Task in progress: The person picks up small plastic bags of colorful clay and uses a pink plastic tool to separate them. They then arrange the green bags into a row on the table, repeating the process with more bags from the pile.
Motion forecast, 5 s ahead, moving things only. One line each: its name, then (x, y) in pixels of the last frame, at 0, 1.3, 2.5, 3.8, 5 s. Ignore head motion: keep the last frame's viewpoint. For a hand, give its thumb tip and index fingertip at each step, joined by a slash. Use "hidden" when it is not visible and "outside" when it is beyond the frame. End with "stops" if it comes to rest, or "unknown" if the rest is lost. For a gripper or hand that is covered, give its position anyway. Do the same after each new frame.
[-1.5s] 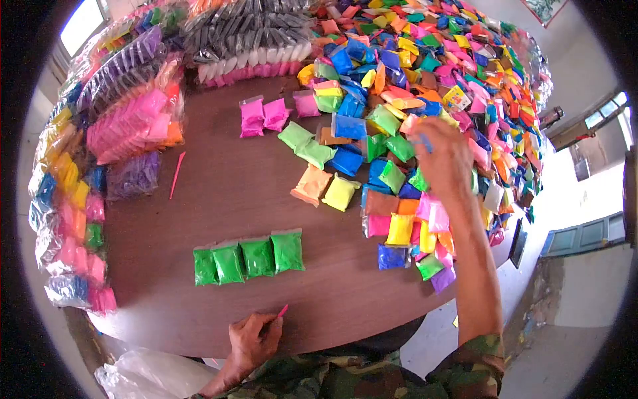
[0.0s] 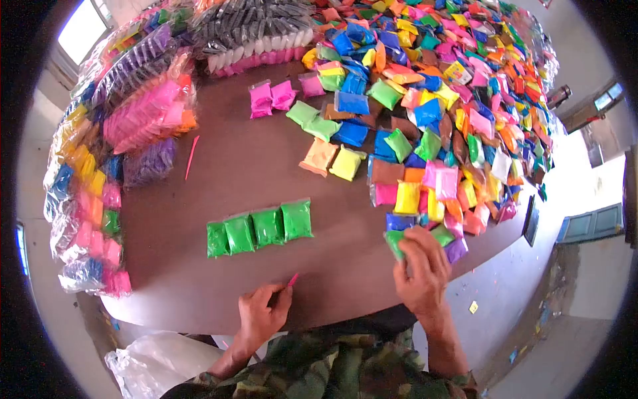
pink plastic tool: (292, 281) (293, 277) (352, 268) (335, 291) (330, 298)
green clay bag: (396, 242) (344, 283) (349, 282) (349, 296) (340, 294)
left hand: (287, 289)/(283, 290) (289, 286)/(284, 285) (344, 273)/(339, 269) (326, 295)/(321, 294) (322, 304)/(316, 303)
right hand: (404, 255)/(404, 242) (346, 313)/(344, 290) (347, 311)/(346, 289) (348, 317)/(348, 302) (343, 307)/(346, 294)

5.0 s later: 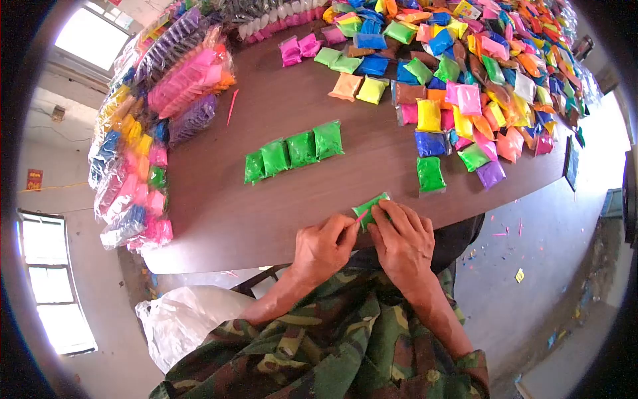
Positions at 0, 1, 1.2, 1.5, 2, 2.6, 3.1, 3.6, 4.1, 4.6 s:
pink plastic tool: (361, 216) (349, 210) (361, 214) (369, 214) (358, 209) (352, 215) (319, 204) stops
green clay bag: (371, 210) (372, 210) (371, 208) (371, 207) (372, 209) (371, 209) (369, 210) (371, 210) (377, 211) (366, 157)
left hand: (353, 223)/(347, 222) (345, 219)/(340, 218) (353, 220)/(349, 221) (359, 222)/(354, 224) (351, 216)/(346, 221) (345, 221)/(339, 221) (318, 212)/(313, 215) (317, 211)/(311, 212) stops
right hand: (374, 226)/(377, 209) (375, 226)/(379, 211) (376, 225)/(380, 211) (375, 224)/(379, 211) (373, 226)/(381, 213) (372, 223)/(380, 212) (362, 238)/(370, 211) (358, 243)/(360, 216) (373, 233)/(373, 212) (382, 178)/(366, 160)

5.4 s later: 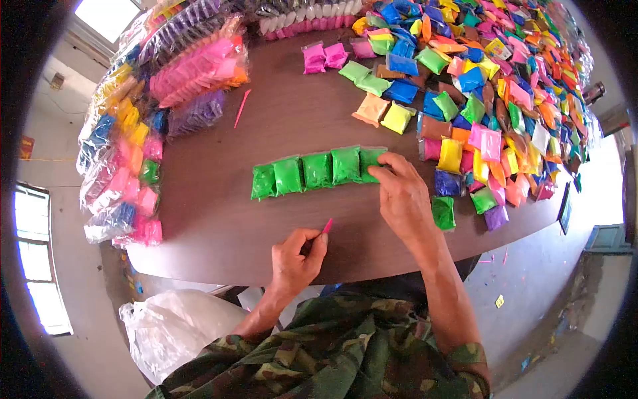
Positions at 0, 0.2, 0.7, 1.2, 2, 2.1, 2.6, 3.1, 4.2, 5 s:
pink plastic tool: (327, 227) (326, 226) (292, 203) (289, 191) (248, 191) (240, 191) (243, 195) (266, 201) (275, 203) (356, 218)
green clay bag: (373, 165) (372, 165) (367, 162) (353, 165) (308, 163) (309, 164) stops
green clay bag: (444, 212) (444, 212) (444, 212) (444, 212) (444, 212) (444, 212) (444, 212) (444, 212) (442, 212) (410, 227)
green clay bag: (263, 182) (263, 182) (263, 182) (251, 176) (220, 176) stops
green clay bag: (288, 176) (288, 176) (288, 176) (275, 173) (238, 174) stops
green clay bag: (317, 171) (317, 171) (317, 171) (300, 171) (259, 172) stops
green clay bag: (346, 166) (346, 166) (345, 166) (327, 166) (283, 168) stops
left hand: (323, 236)/(318, 237) (323, 236)/(317, 236) (286, 213)/(282, 210) (281, 195)/(278, 191) (239, 195)/(237, 191) (233, 197)/(230, 193) (241, 201)/(237, 201) (262, 210)/(258, 209) (272, 210)/(269, 208) (349, 224)/(346, 222)
right hand: (383, 182)/(374, 170) (376, 182)/(371, 159) (359, 189)/(353, 156) (341, 183)/(334, 161) (297, 181)/(289, 161) (298, 181)/(289, 162) (298, 183)/(291, 161) (304, 191)/(299, 162) (443, 233)/(455, 217) (385, 267)/(402, 229)

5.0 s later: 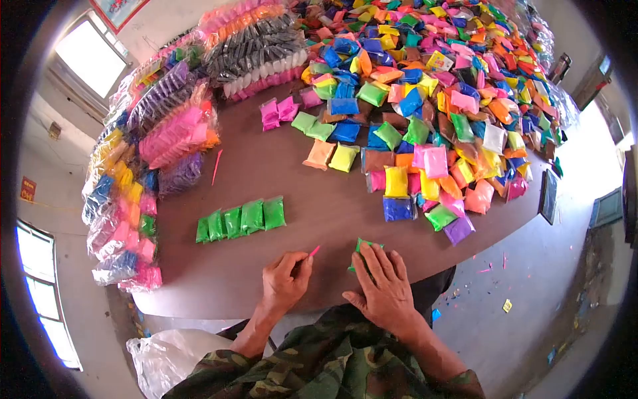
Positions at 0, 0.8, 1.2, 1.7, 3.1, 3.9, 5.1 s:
pink plastic tool: (314, 252) (313, 251) (314, 251) (313, 250) (358, 239) (355, 248) (346, 241)
left hand: (309, 259)/(306, 257) (309, 258)/(304, 256) (309, 258)/(304, 255) (308, 256)/(304, 255) (354, 243)/(348, 244) (351, 254)/(346, 256) (345, 247)/(338, 249)
right hand: (346, 293)/(356, 257) (362, 286)/(361, 258) (346, 291)/(360, 258) (343, 299)/(356, 263) (366, 279)/(368, 260) (375, 275)/(375, 262) (367, 278)/(373, 262)

